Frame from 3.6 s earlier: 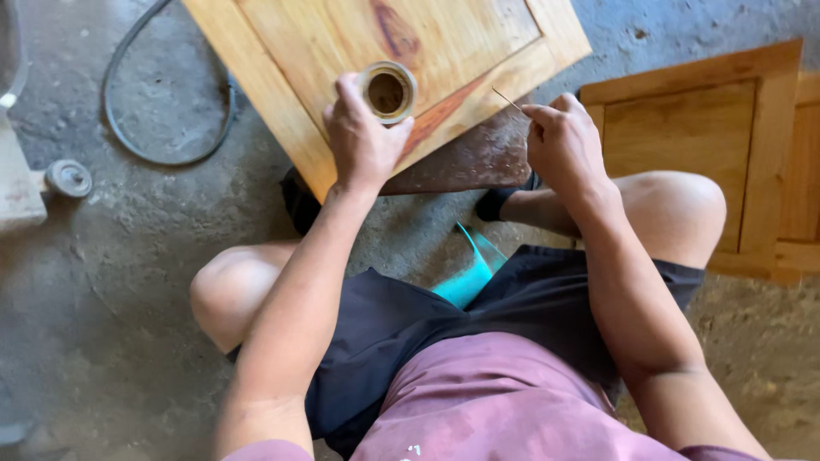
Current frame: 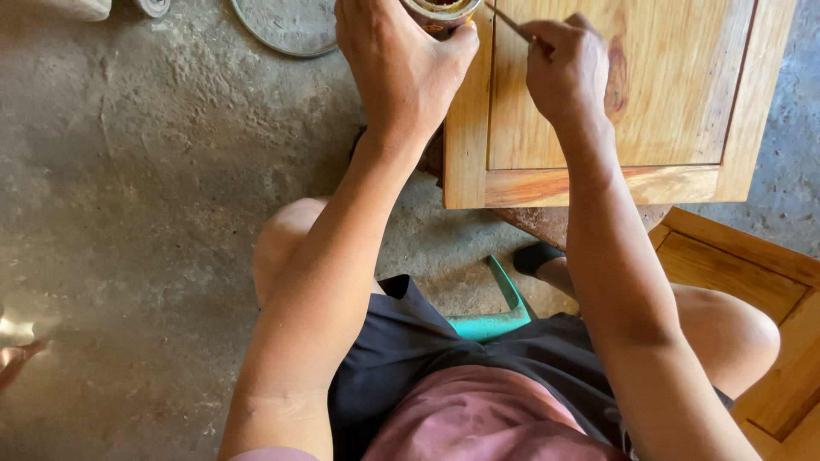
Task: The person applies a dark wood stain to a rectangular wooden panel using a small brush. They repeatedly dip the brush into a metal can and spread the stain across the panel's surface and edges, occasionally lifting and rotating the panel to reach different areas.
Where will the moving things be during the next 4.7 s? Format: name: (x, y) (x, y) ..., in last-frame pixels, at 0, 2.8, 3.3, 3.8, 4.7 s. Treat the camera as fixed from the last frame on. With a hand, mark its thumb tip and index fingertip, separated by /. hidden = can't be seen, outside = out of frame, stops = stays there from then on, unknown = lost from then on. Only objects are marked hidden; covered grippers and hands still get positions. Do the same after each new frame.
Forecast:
small open metal can of stain: (441, 10) (466, 4) (503, 36) (498, 39) (508, 51)
thin metal blade applicator: (512, 24) hidden (520, 25) (503, 169) (483, 156)
left hand: (462, 15)/outside (477, 40)/outside (498, 61)/outside (494, 49)/(472, 35) (502, 52)/(491, 64)

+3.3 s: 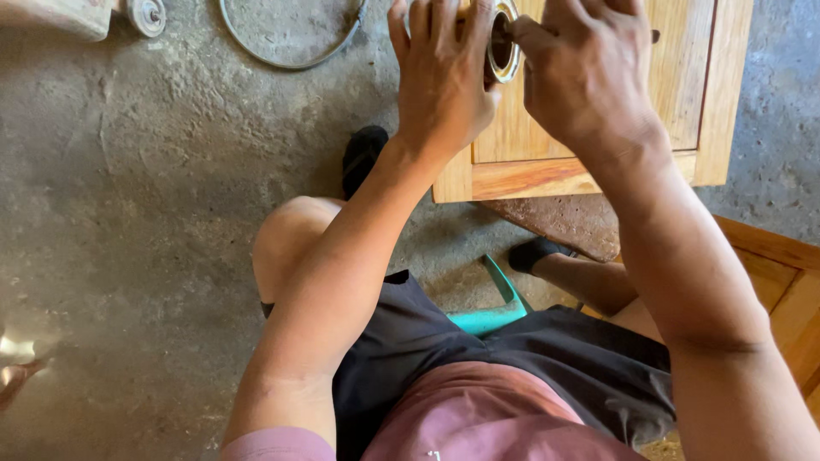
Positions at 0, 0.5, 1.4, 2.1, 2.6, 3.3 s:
small open metal can of stain: (495, 42) (490, 45) (500, 56) (505, 61) (505, 64) hidden
thin metal blade applicator: (510, 31) (499, 169) (478, 157) (486, 147) (480, 159) (479, 148)
left hand: (490, 66)/outside (487, 55)/(466, 42) (494, 57)/(484, 69) (494, 56)/(483, 77) (496, 61)/(489, 77) (492, 61)/(484, 86)
right hand: (560, 39)/(536, 42) (523, 187)/(514, 173) (501, 183)/(486, 167) (515, 164)/(497, 151) (513, 175)/(497, 160) (510, 165)/(492, 154)

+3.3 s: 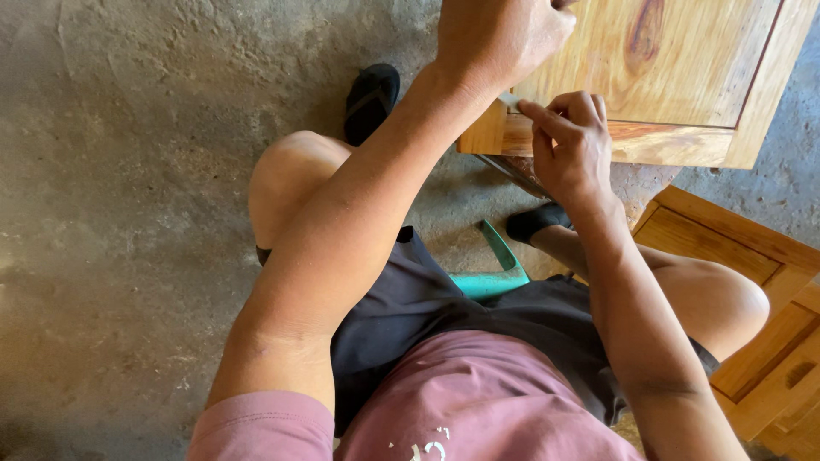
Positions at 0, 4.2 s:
thin metal blade applicator: (512, 101) (547, 24)
right hand: (544, 124)/(527, 109) (563, 43)/(551, 13)

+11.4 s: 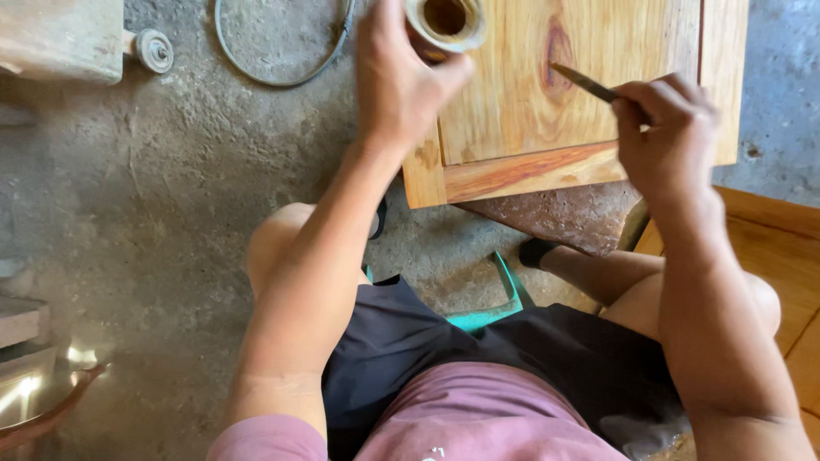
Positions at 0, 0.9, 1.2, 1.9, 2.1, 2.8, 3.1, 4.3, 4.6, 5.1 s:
small open metal can of stain: (443, 22) (355, 7) (360, 10) (385, 13) (395, 13) (440, 17) (465, 25) (484, 45) stops
thin metal blade applicator: (591, 86) outside (457, 5) hidden hidden (566, 102) (534, 118) (569, 89) (557, 117) (573, 41)
left hand: (465, 50)/(428, 11) (389, 0)/(357, 2) (395, 0)/(374, 10) (416, 9)/outside (425, 17)/(400, 19) (470, 44)/outside (489, 53)/outside (489, 73)/(470, 11) (495, 73)/(473, 7) (495, 73)/(471, 14)
right hand: (632, 106)/(623, 100) (513, 10)/outside (495, 20)/(475, 6) (515, 13)/outside outside (594, 106)/(581, 104) (567, 128)/(552, 122) (599, 113)/(587, 101) (590, 124)/(576, 111) (605, 66)/(585, 54)

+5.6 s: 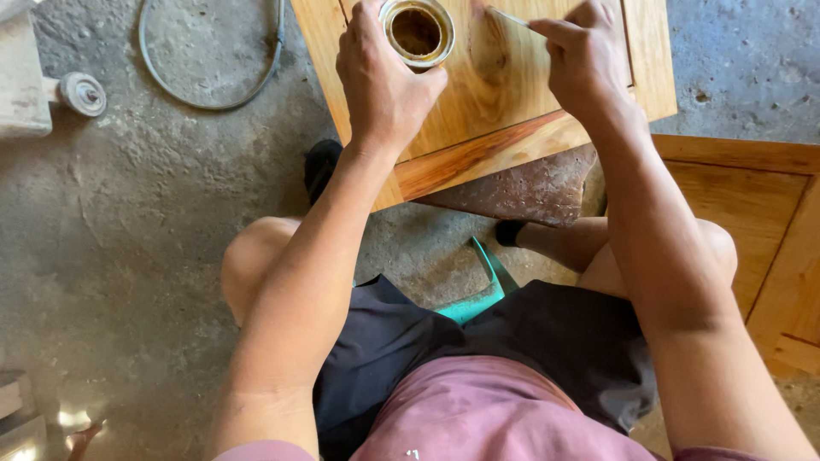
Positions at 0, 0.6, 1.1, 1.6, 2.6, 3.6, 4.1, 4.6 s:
small open metal can of stain: (415, 33) (428, 29) (429, 26) (436, 31) (467, 74) (425, 58) (429, 67) (444, 82)
thin metal blade applicator: (516, 20) (534, 75) (507, 111) (528, 152) (657, 65) (518, 10) (484, 47) (481, 74)
left hand: (435, 65)/(395, 15) (446, 57)/outside (444, 56)/outside (456, 58)/(409, 9) (489, 90)/(455, 47) (431, 86)/(400, 18) (432, 93)/(407, 25) (440, 102)/(434, 41)
right hand: (552, 52)/(529, 45) (548, 111)/(537, 92) (540, 136)/(526, 119) (541, 178)/(533, 158) (706, 93)/(694, 82) (549, 41)/(532, 29) (521, 57)/(509, 48) (526, 85)/(507, 77)

